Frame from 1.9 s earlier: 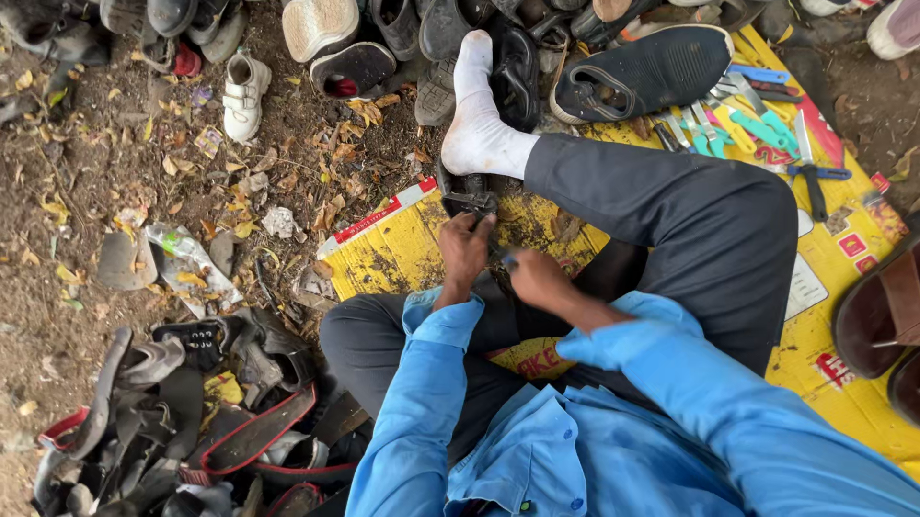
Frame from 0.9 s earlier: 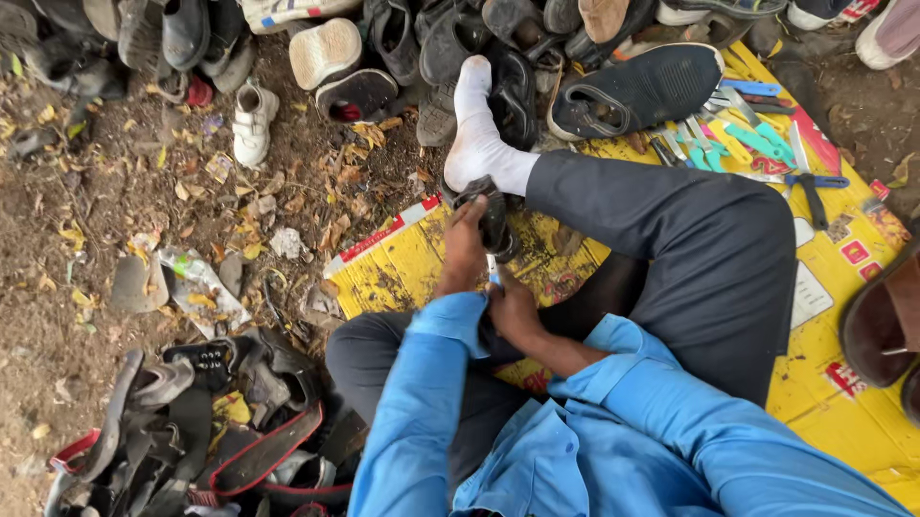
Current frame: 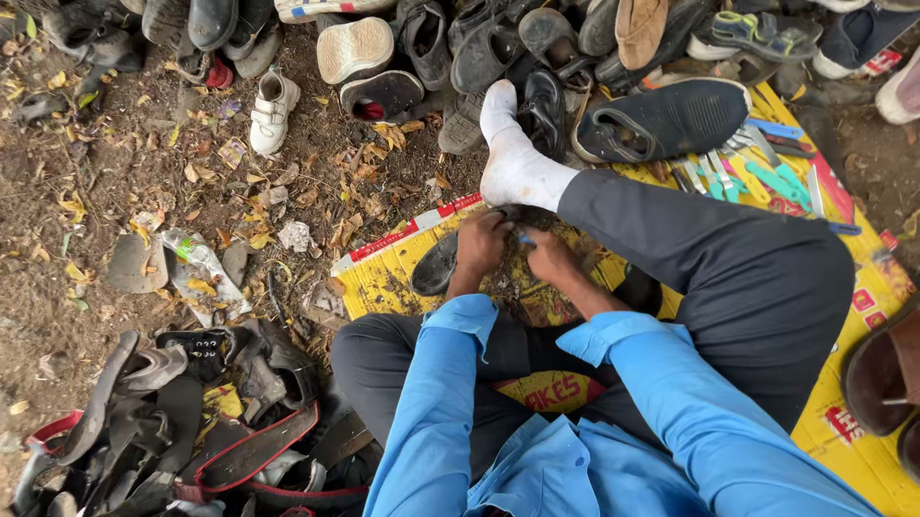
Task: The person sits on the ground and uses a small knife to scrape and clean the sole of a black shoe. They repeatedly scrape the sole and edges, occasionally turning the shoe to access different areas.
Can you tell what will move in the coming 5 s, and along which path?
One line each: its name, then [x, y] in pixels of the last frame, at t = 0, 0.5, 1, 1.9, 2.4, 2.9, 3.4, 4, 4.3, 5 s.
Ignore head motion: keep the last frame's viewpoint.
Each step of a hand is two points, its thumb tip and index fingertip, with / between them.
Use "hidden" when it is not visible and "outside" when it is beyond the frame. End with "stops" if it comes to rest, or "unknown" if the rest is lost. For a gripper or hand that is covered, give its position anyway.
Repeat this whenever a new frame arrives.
small knife with blue handle: [522, 238] [498, 263] [506, 263] [497, 291] [505, 274] [493, 194] [517, 62] [466, 254] [531, 259] [527, 280]
worn black shoe: [457, 256] [463, 237] [474, 252] [476, 231] [474, 229] [469, 225] [477, 227] [478, 212] [483, 203] [485, 226]
left hand: [508, 221]/[501, 218] [466, 208]/[466, 208] [483, 216]/[470, 210] [472, 236]/[463, 233] [483, 275]/[446, 245] [476, 273]/[454, 243] [484, 274]/[468, 255] [493, 256]/[487, 248] [500, 240]/[493, 241] [497, 241]/[501, 247]
right hand: [531, 249]/[523, 236] [509, 283]/[504, 267] [520, 273]/[510, 252] [506, 302]/[505, 294] [512, 290]/[514, 279] [493, 215]/[506, 219] [492, 105]/[505, 117] [483, 280]/[480, 273] [545, 274]/[540, 273] [535, 294]/[534, 295]

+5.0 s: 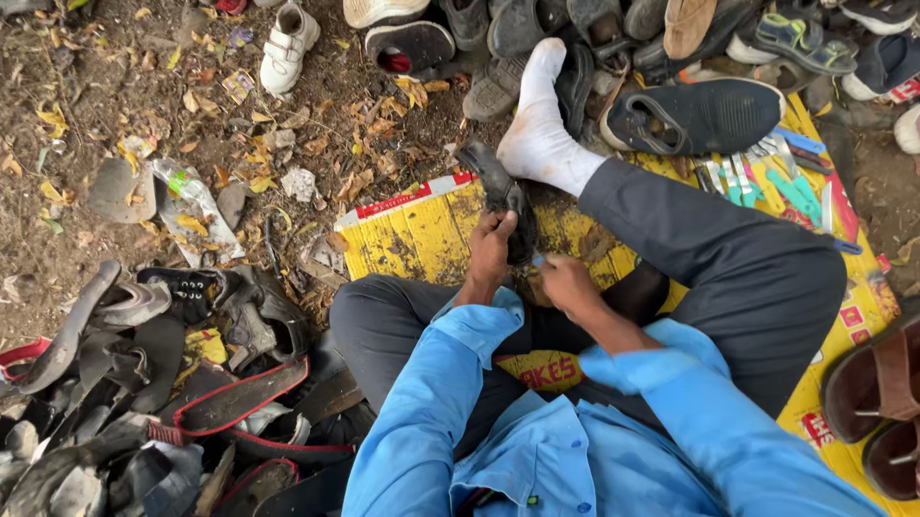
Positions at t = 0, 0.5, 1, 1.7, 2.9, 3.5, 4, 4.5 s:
small knife with blue handle: [536, 258] [526, 273] [519, 279] hidden [568, 241] [542, 221] [553, 247] [508, 5]
worn black shoe: [502, 198] [501, 205] [498, 216] [465, 212] [339, 282] hidden hidden hidden
dark shoe sole: hidden hidden hidden [514, 213] [514, 213] [514, 213] [248, 222] hidden
dusty black shoe: [517, 26] [517, 26] [517, 26] [517, 26] [517, 26] [517, 26] [517, 26] [503, 11]
left hand: [512, 215]/[515, 222] [501, 215]/[510, 214] [503, 216]/[497, 214] [486, 229]/[474, 230] [361, 287]/[347, 289] [487, 250]/[489, 252] [252, 279]/[259, 261] [453, 213]/[444, 208]
right hand: [543, 273]/[541, 275] [527, 281]/[528, 287] [520, 284]/[522, 281] [522, 240]/[513, 227] [579, 264]/[576, 245] [528, 251]/[539, 244] [544, 271]/[546, 271] [509, 45]/[519, 26]

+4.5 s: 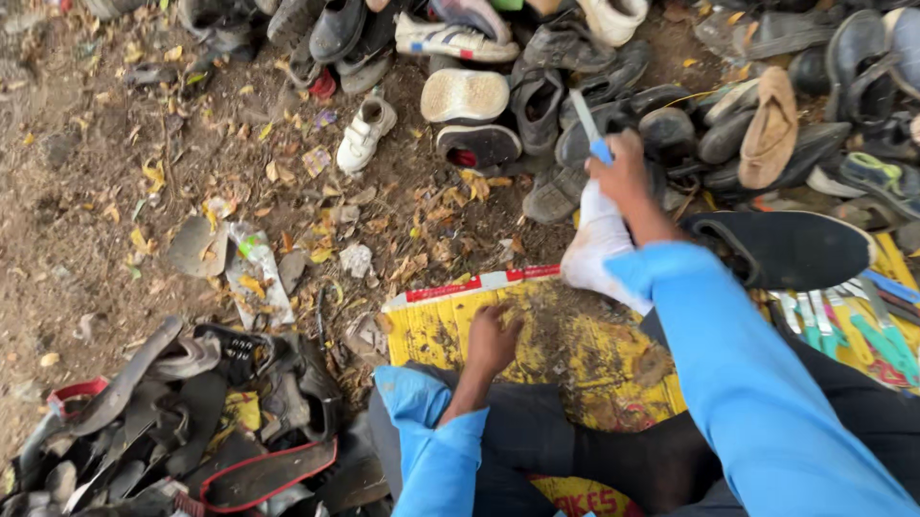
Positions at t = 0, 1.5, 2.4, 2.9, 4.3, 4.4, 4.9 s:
small knife with blue handle: [592, 132] [597, 363] [574, 346] [557, 368] [603, 411] [600, 401] [612, 393]
dusty black shoe: [586, 136] [543, 330] [552, 323] [554, 322] [592, 330] [594, 330] [609, 341]
left hand: [512, 317]/[503, 308] [562, 341]/[552, 333] [559, 337]/[546, 329] [553, 326]/[540, 321] [600, 353]/[589, 351] [601, 355]/[594, 359] [604, 350]/[598, 354]
right hand: [589, 166]/[601, 151] [604, 386]/[609, 370] [578, 362]/[582, 361] [561, 380]/[560, 385] [608, 425]/[607, 424] [603, 417]/[603, 418] [608, 415]/[608, 413]

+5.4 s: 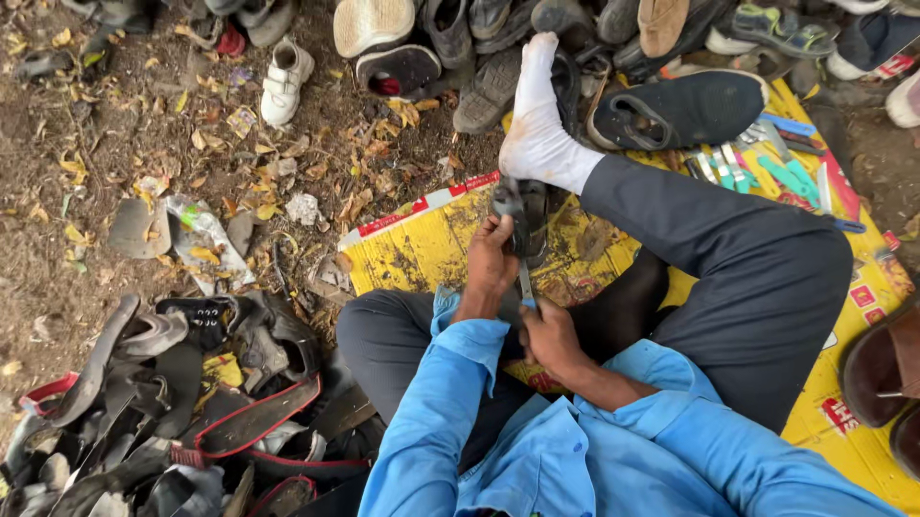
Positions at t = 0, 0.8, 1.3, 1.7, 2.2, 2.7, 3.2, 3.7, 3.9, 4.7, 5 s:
small knife with blue handle: [525, 286] [524, 298] [530, 285] [544, 239] [516, 246] [507, 261] [508, 276] [504, 256] [509, 243] [534, 296] [543, 311]
dusty black shoe: [520, 215] [534, 223] [532, 227] [477, 243] [471, 230] [461, 223] [464, 224] [477, 208] [474, 203] [500, 211] [513, 214]
left hand: [509, 220]/[506, 221] [537, 257]/[533, 253] [510, 253]/[519, 251] [525, 243]/[523, 240] [494, 212]/[488, 211] [475, 201]/[475, 203] [467, 200]/[467, 196] [485, 258]/[476, 241] [493, 249]/[484, 238] [515, 240]/[495, 222] [523, 238]/[520, 232]
right hand: [522, 308]/[520, 320] [521, 301]/[519, 311] [529, 295]/[530, 305] [546, 252]/[548, 257] [519, 253]/[524, 253] [511, 274]/[514, 272] [511, 289]/[519, 288] [511, 270]/[516, 267] [512, 254]/[516, 252] [535, 306]/[538, 308] [545, 324]/[548, 321]

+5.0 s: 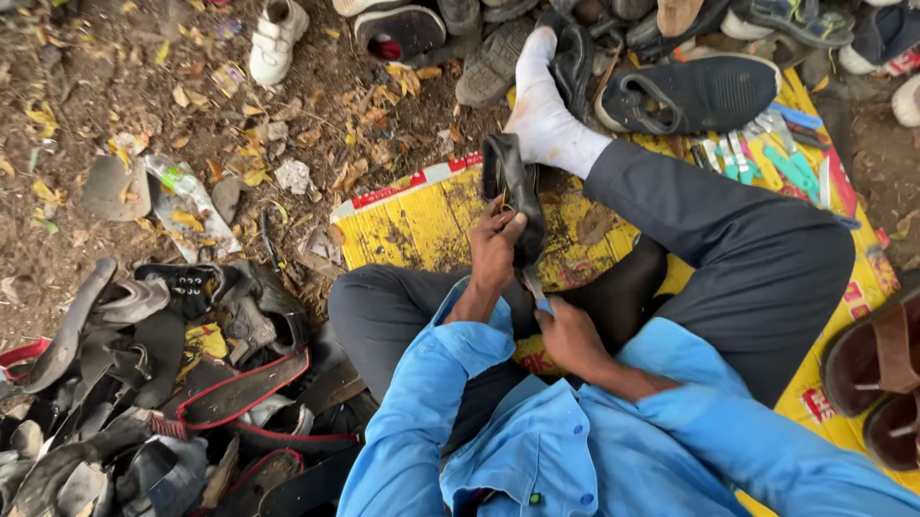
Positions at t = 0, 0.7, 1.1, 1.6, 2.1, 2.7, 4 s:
small knife with blue handle: [538, 294] [529, 270] [524, 218] [528, 241] [531, 267] [544, 234] [545, 215]
dusty black shoe: [512, 194] [523, 200] [460, 210] [457, 218] [442, 254] [415, 222] hidden
left hand: [521, 219]/[518, 213] [513, 218]/[520, 220] [494, 231]/[477, 230] [488, 237]/[473, 237] [486, 253]/[467, 262] [475, 219]/[450, 217] [491, 252]/[496, 248]
right hand: [539, 307]/[542, 304] [527, 285]/[534, 281] [539, 243]/[539, 222] [531, 267]/[521, 248] [549, 275]/[538, 261] [557, 250]/[553, 235] [530, 253]/[535, 246]

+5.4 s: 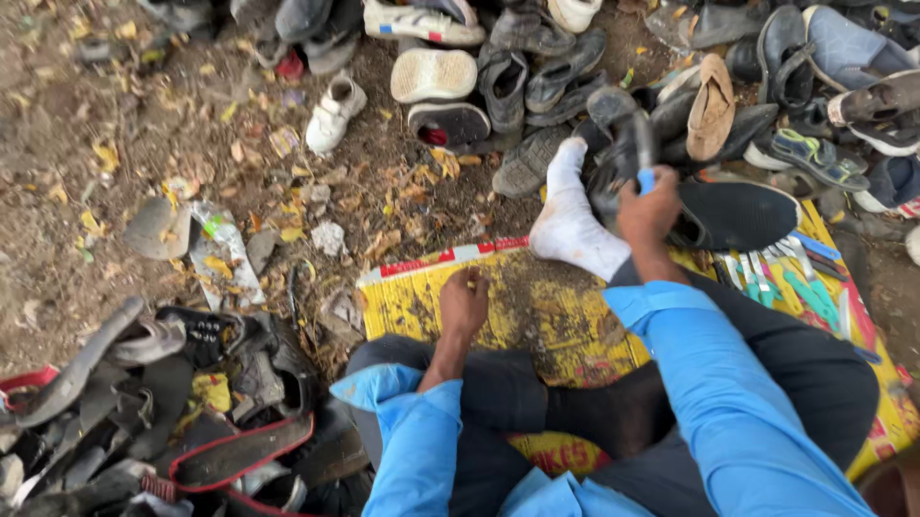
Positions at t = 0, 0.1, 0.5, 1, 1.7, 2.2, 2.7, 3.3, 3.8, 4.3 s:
small knife with blue handle: [644, 162] [685, 165] [548, 300] [602, 313] [589, 323] [569, 346] [563, 328] [525, 307] [534, 321] [525, 323]
shiny black lace-up shoe: [621, 165] [627, 178] [524, 303] [391, 283] [480, 298] [512, 303] [509, 300] [519, 304] stops
left hand: [483, 281]/[476, 274] [486, 278]/[478, 275] [505, 296]/[500, 289] [394, 291]/[384, 288] [484, 315]/[472, 297] [516, 316]/[504, 291] [521, 306]/[520, 290] [508, 314]/[509, 282] [510, 321]/[512, 292] [510, 318]/[507, 301]
right hand: [628, 181]/[653, 171] [640, 186]/[665, 174] [522, 332]/[529, 318] [578, 344]/[584, 331] [569, 355]/[573, 338] [552, 385]/[552, 360] [572, 357]/[565, 355] [548, 327]/[550, 324] [557, 351]/[551, 329] [546, 347]/[542, 330]

